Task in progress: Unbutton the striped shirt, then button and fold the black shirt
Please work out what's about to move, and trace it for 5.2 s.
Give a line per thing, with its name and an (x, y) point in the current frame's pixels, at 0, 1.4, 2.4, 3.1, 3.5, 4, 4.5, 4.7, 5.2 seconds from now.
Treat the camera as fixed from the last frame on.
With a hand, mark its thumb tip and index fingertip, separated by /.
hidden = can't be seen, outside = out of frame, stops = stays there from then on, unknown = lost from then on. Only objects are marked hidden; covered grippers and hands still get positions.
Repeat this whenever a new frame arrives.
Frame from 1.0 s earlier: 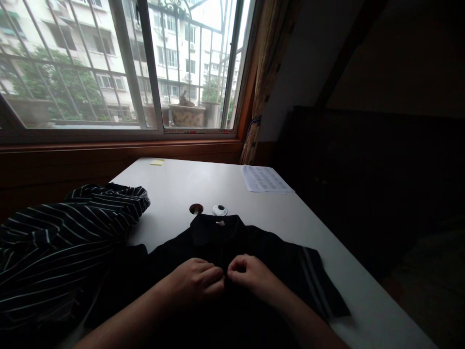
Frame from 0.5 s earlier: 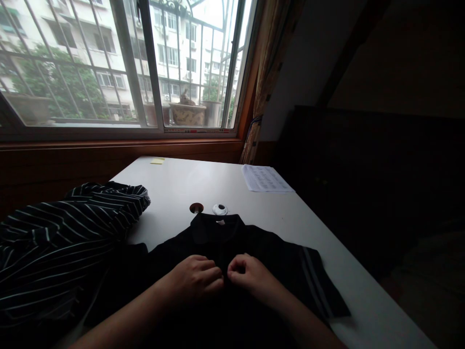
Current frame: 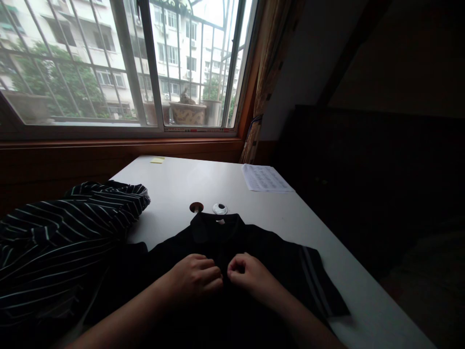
left hand: (220, 284)/(216, 285) (220, 275)/(219, 275) (219, 273)/(219, 272) stops

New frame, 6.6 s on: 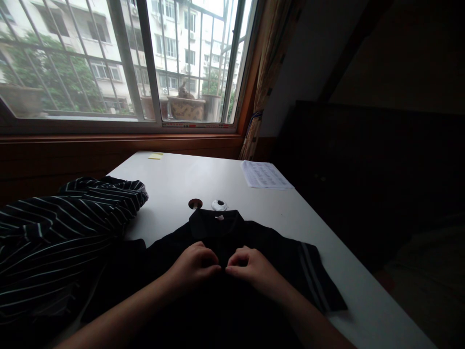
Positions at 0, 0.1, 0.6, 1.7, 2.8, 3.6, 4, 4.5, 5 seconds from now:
left hand: (219, 269)/(217, 267) (219, 269)/(217, 267) (219, 266)/(217, 266) (204, 253)/(213, 241) (213, 279)/(225, 275) (209, 279)/(227, 276) (208, 274)/(225, 268) (209, 275)/(225, 269) (209, 268)/(224, 258)
right hand: (228, 270)/(229, 272) (228, 269)/(229, 272) (227, 268)/(228, 271) (232, 264)/(228, 251) (234, 258)/(233, 260) (237, 257)/(235, 259) (242, 256)/(241, 259) (245, 258)/(243, 261) (241, 250)/(236, 250)

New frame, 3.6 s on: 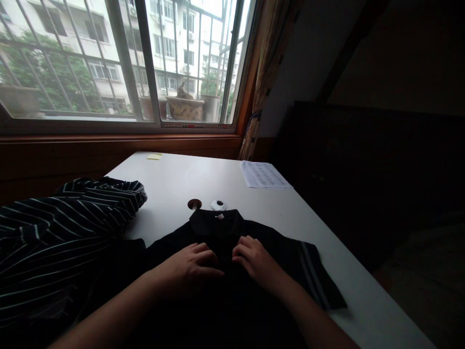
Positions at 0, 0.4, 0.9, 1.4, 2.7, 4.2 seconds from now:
left hand: (209, 280)/(226, 277) (208, 274)/(225, 268) (208, 275)/(225, 270) (209, 269)/(223, 259) (210, 277)/(225, 273) (210, 264)/(224, 255)
right hand: (236, 257)/(235, 260) (242, 257)/(240, 259) (244, 258)/(243, 261) (241, 250)/(235, 250) (239, 259)/(229, 250) (233, 254)/(227, 256)

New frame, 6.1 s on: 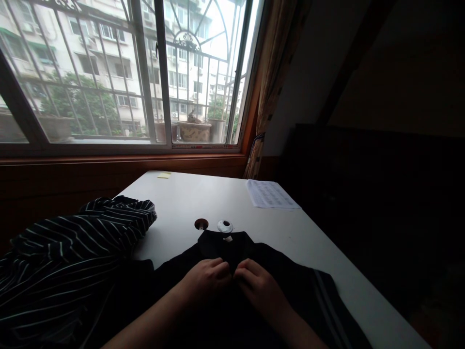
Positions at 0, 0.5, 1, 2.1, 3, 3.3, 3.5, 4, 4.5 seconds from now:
black short-sleeved collared shirt: (230, 309) (231, 308) (230, 306) (230, 306) (230, 302) (229, 301) (229, 301) (230, 307) (230, 323)

